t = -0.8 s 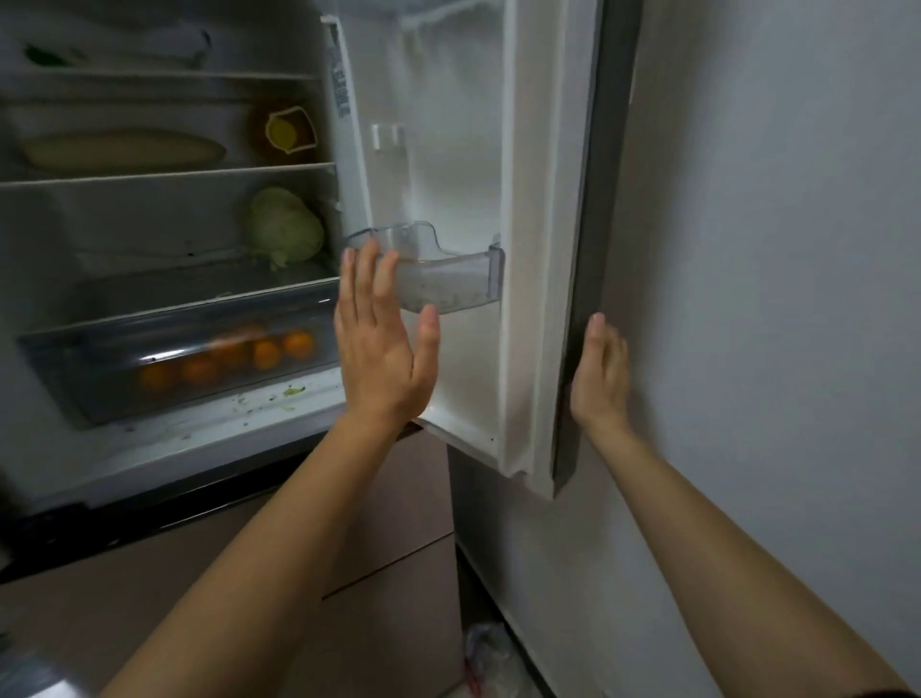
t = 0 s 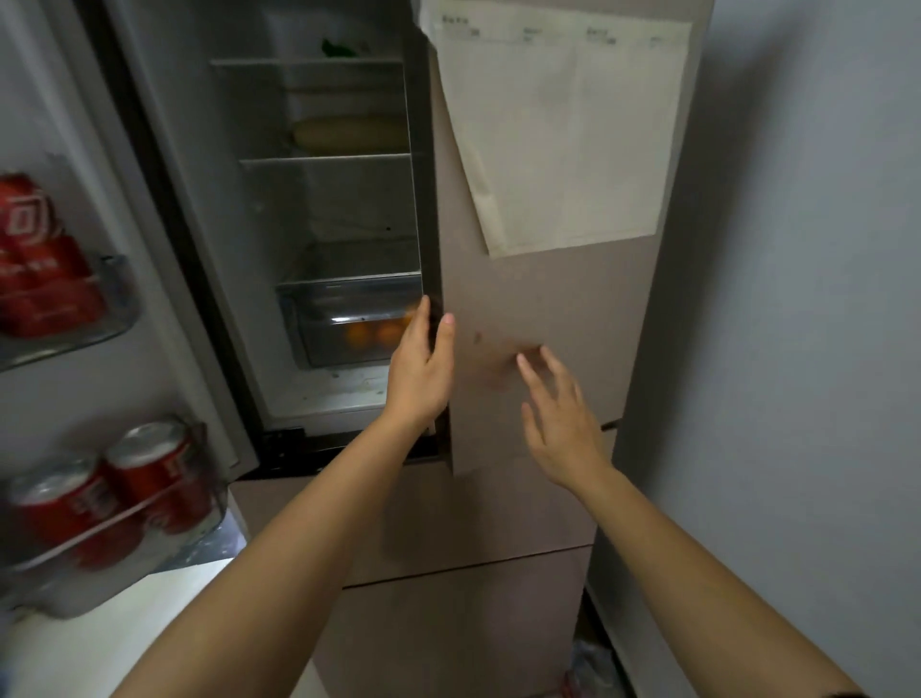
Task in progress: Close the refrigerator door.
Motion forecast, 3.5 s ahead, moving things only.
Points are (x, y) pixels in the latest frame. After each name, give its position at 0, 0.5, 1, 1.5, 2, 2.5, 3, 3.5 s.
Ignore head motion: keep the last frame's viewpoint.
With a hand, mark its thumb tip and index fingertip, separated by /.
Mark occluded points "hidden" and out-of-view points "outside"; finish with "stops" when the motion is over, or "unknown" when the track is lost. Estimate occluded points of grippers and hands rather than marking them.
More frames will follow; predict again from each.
pinkish refrigerator door with one paper sheet: (554, 237) (536, 227) (547, 233) stops
refrigerator door with can shelves and torn papers: (94, 317) (94, 317) (94, 317) (94, 317) outside (130, 301) (263, 240) (267, 239)
left hand: (451, 314)/(422, 292) (441, 320)/(414, 282) (398, 321)/(387, 295) outside outside (39, 383)/outside (386, 351)/(330, 283) (419, 327)/(362, 281)
right hand: (523, 402)/(522, 354) (510, 419)/(499, 356) (481, 375)/(491, 345) (147, 472)/(143, 425) (75, 599)/(96, 495) (291, 518)/(316, 423) (437, 421)/(442, 368) (474, 394)/(483, 338)

